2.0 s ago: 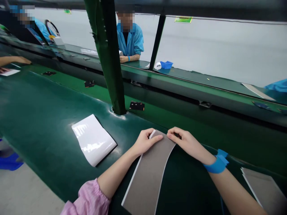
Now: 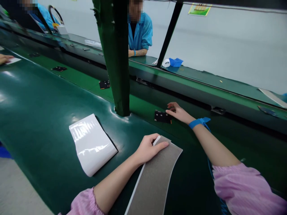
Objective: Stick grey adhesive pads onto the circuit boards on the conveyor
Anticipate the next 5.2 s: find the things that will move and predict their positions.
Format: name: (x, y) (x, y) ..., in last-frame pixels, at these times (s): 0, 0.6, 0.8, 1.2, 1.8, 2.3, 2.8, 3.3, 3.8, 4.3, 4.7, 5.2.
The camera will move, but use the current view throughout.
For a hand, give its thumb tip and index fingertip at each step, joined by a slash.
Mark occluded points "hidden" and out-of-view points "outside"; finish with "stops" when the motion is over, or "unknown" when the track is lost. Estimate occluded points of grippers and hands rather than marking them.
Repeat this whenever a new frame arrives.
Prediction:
grey adhesive pad sheet: (153, 176) (154, 175) (154, 175) (154, 177) (148, 177) (146, 176) (146, 176) (146, 176) (142, 178) (133, 167) (132, 169) (132, 170)
black circuit board: (163, 117) (172, 111) (173, 116) (176, 118) (204, 138) stops
small grey adhesive pad: hidden hidden hidden hidden hidden hidden hidden (167, 132) (154, 105) (144, 101) (147, 103) hidden
left hand: (169, 142)/(163, 146) (169, 142)/(162, 146) (169, 142)/(162, 145) (169, 142)/(162, 146) (164, 138)/(160, 141) (162, 137)/(156, 141) (162, 137)/(155, 141) (161, 136)/(157, 141) (160, 138)/(154, 141) (149, 134)/(147, 136) stops
right hand: (164, 113)/(165, 105) (172, 116)/(181, 98) (176, 121)/(179, 111) (180, 121)/(178, 121) (170, 130)/(163, 135) (164, 135)/(162, 137) (164, 135)/(163, 137) (167, 130)/(166, 134) (153, 104)/(153, 107) (143, 99)/(144, 101) (147, 102)/(147, 104) (151, 106)/(152, 107)

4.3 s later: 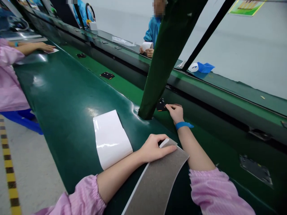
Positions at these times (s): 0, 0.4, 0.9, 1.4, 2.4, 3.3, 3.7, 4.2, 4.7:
black circuit board: (161, 105) (161, 105) (161, 105) (173, 110) (236, 152) stops
left hand: (177, 147)/(172, 149) (177, 147)/(172, 149) (177, 148)/(171, 149) (177, 148)/(172, 149) (176, 146)/(170, 148) (175, 144)/(166, 148) (174, 143)/(163, 148) (174, 143)/(164, 147) (176, 145)/(166, 149)
right hand: (166, 104)/(165, 106) (169, 108)/(169, 109) (173, 112)/(174, 114) (166, 110)/(176, 102) (189, 132)/(183, 130) (175, 141)/(174, 144) (176, 141)/(174, 143) (178, 139)/(175, 142) (179, 123)/(179, 126)

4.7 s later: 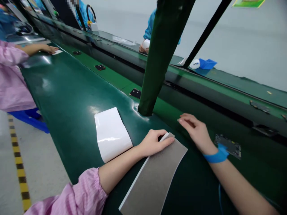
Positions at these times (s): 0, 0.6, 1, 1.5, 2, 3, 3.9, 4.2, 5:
grey adhesive pad sheet: (154, 177) (161, 168) (161, 168) (157, 171) (155, 174) (153, 178) (152, 180) (153, 181) (158, 172)
black circuit board: (135, 93) (135, 93) (135, 93) (135, 93) (135, 93) (196, 123) (217, 143) stops
right hand: (178, 118)/(178, 121) (150, 96)/(149, 98) (151, 98)/(151, 100) (155, 101)/(155, 102) (158, 103)/(164, 93) (196, 123)/(208, 103) (179, 139)/(176, 139) (175, 141)/(174, 142) (176, 141)/(175, 143)

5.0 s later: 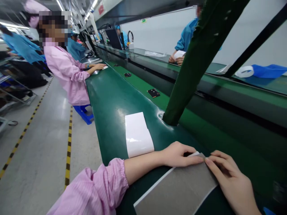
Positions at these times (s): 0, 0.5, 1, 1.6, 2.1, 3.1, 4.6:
grey adhesive pad sheet: (179, 187) (181, 186) (179, 186) (180, 203) outside (199, 184) (194, 187)
small grey adhesive pad: hidden (210, 157) (208, 152) (205, 154) (220, 150) hidden hidden
left hand: (205, 161)/(190, 162) (205, 161)/(194, 163) (206, 161)/(194, 163) (204, 158)/(190, 164) (210, 159)/(201, 161) (199, 143)/(192, 145) (205, 146)/(193, 147)
right hand: (206, 160)/(206, 163) (210, 157)/(211, 160) (210, 158)/(208, 157) (217, 153)/(211, 144) (228, 152)/(214, 149) (184, 111)/(183, 113) (215, 137)/(221, 125)

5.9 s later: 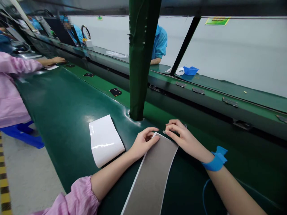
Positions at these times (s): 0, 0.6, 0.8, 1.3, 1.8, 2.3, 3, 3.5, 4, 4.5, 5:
grey adhesive pad sheet: (150, 177) (145, 181) (145, 181) (146, 180) (147, 175) (154, 171) (156, 172) (155, 172) (156, 174) (149, 172) (147, 173)
left hand: (160, 136)/(159, 133) (162, 140)/(162, 143) (162, 140)/(161, 143) (161, 138)/(161, 141) (160, 138)/(156, 128) (156, 134)/(147, 120) (156, 134)/(148, 123) (156, 135)/(150, 124) (158, 135)/(145, 115) (157, 134)/(148, 117) (159, 137)/(152, 121)
right hand: (166, 130)/(167, 135) (165, 137)/(166, 142) (165, 137)/(166, 142) (167, 131)/(164, 126) (164, 139)/(162, 119) (164, 133)/(167, 112) (164, 133)/(174, 110) (165, 133)/(173, 110) (164, 133)/(172, 110) (164, 113)/(164, 115) (159, 113)/(159, 115)

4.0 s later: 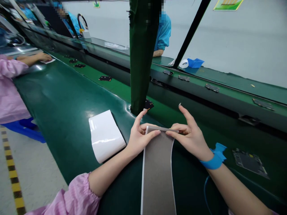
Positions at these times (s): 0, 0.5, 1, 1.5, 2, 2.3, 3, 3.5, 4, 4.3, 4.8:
grey adhesive pad sheet: (158, 170) (151, 168) (149, 168) (149, 170) (148, 170) (147, 172) (147, 175) (143, 177) (143, 178) (144, 173) (143, 175)
black circuit board: (148, 105) (148, 105) (148, 105) (148, 105) (148, 105) (163, 113) (197, 135) stops
left hand: (161, 130)/(146, 110) (159, 130)/(150, 112) (161, 133)/(154, 116) (162, 134)/(155, 117) (162, 134)/(155, 117) (162, 135)/(157, 118) (164, 137)/(162, 121) (167, 143)/(167, 127) (167, 142)/(165, 125) (164, 137)/(160, 121) (164, 138)/(160, 121)
right hand: (167, 128)/(176, 104) (166, 108)/(166, 110) (161, 108)/(161, 110) (165, 111)/(165, 114) (171, 111)/(174, 108) (159, 117)/(165, 103) (175, 118)/(173, 118) (166, 125)/(167, 127) (169, 123)/(169, 126) (162, 134)/(159, 114) (159, 134)/(156, 113)

